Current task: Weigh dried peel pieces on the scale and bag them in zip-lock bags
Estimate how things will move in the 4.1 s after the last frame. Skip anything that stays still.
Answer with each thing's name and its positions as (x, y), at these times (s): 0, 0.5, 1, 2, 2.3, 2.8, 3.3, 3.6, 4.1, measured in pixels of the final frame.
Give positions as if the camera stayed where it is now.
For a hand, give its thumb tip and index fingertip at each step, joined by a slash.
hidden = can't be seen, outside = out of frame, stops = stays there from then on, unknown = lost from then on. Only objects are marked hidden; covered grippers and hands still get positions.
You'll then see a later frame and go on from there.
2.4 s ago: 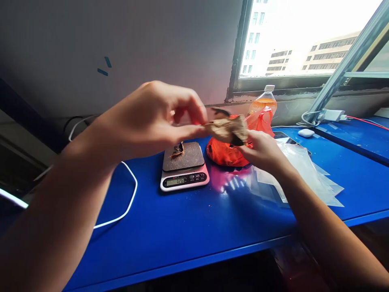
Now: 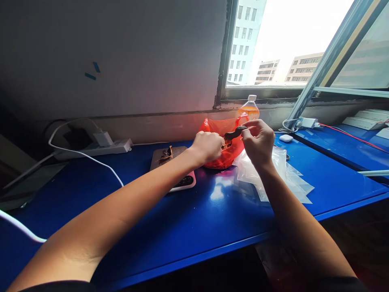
dark elongated dried peel: (235, 133) (213, 145) (189, 153) (165, 154) (165, 154) (165, 154) (172, 151) (171, 134) (156, 154)
rounded brown dried peel: hidden hidden (160, 158) (158, 158) (172, 172) (173, 176) (185, 164) (179, 163) (179, 165)
left hand: (219, 147)/(218, 148) (169, 161)/(173, 163) (151, 156)/(158, 158) (151, 158)/(155, 158) (162, 171)/(169, 171) (167, 175)/(174, 175) (176, 159)/(178, 145) (176, 144)/(178, 128) (158, 176)/(159, 151)
right hand: (245, 130)/(243, 128) (224, 140)/(223, 138) (196, 149)/(191, 149) (193, 164)/(189, 164) (180, 176)/(175, 169) (177, 179)/(176, 178) (186, 167)/(187, 169) (184, 165)/(180, 165) (185, 165)/(181, 156)

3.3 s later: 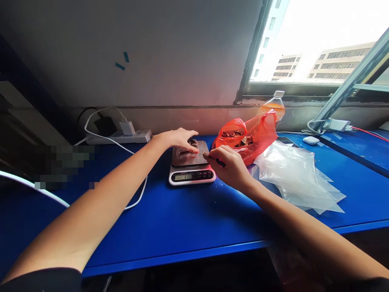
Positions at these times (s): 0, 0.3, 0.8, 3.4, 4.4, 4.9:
dark elongated dried peel: (193, 144) (193, 127) (183, 144) stops
rounded brown dried peel: (208, 157) (201, 156) stops
clear zip-lock bag: hidden hidden hidden (268, 177) (201, 190) (204, 189)
left hand: (197, 152)/(198, 138) (198, 136)/(200, 121) (186, 165)/(185, 141) (190, 175)/(200, 164) (204, 196)/(197, 204) unknown
right hand: (209, 160)/(210, 162) (206, 158)/(202, 157) (209, 157)/(205, 148) (252, 180)/(252, 178) (202, 187)/(206, 195) (206, 183)/(211, 188)

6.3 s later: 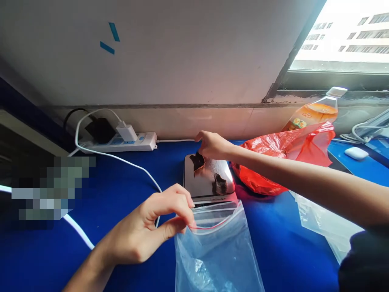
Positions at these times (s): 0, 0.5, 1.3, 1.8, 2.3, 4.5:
dark elongated dried peel: (198, 161) (206, 171) (209, 239) (227, 264) (211, 262) hidden
rounded brown dried peel: (219, 185) (220, 182) (220, 178) (222, 168) (191, 254) hidden
clear zip-lock bag: (216, 253) (211, 245) (206, 238) (209, 241) (200, 222) (134, 210)
left hand: (187, 220)/(190, 236) (180, 210)/(188, 221) (176, 214)/(186, 228) (178, 211)/(190, 222) (178, 198)/(182, 198) (87, 195)/(99, 193)
right hand: (202, 152)/(195, 142) (214, 156)/(202, 147) (221, 179)/(212, 177) (228, 164)/(216, 162) (233, 204)/(234, 210) (321, 230)/(310, 223)

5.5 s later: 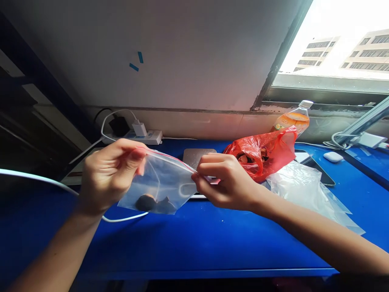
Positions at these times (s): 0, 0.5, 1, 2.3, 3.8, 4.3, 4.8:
dark elongated dried peel: (164, 206) (127, 213) hidden hidden hidden hidden hidden
rounded brown dried peel: (146, 203) (105, 208) hidden hidden hidden hidden hidden
clear zip-lock bag: (159, 183) (118, 186) (152, 177) stops
pale curled dried peel: hidden hidden hidden (266, 198) (198, 186) (190, 164) (195, 170)
left hand: (146, 152)/(149, 156) (114, 150)/(112, 151) (156, 140)/(148, 135) (199, 192)/(201, 174) (201, 186)/(197, 177) (190, 168)/(190, 153) (191, 171)/(198, 163)
right hand: (197, 183)/(211, 193) (237, 256)/(258, 272) (272, 159)/(266, 160) (280, 200)/(281, 189) (204, 196)/(197, 197) (278, 186)/(264, 190) (269, 155)/(259, 154)

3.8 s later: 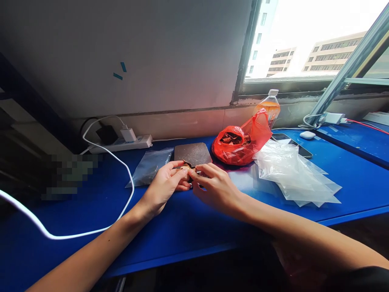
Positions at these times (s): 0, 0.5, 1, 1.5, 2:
pale curled dried peel: (188, 168) (178, 150) (185, 157) stops
orange-brown cupped dried peel: hidden hidden hidden (250, 132) (194, 146)
left hand: (192, 170)/(187, 165) (180, 157)/(178, 144) (181, 161)/(188, 154) (177, 160)/(180, 149) (181, 164)/(182, 148)
right hand: (196, 179)/(189, 182) (253, 148)/(242, 154) (250, 137)/(243, 139) (263, 137)/(260, 136) (208, 153)/(203, 154)

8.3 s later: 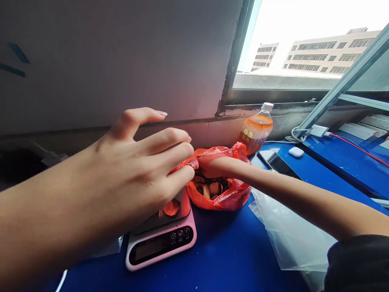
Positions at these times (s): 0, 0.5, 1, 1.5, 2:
small thin dried peel: hidden hidden hidden (214, 173) (154, 196)
red plastic bag of peels: (218, 182) (221, 183) (227, 180) (224, 198) (224, 198)
left hand: (175, 176)/(186, 182) (178, 179)/(185, 186) (177, 175)/(191, 180) (212, 189)/(209, 170) (152, 202)/(148, 195)

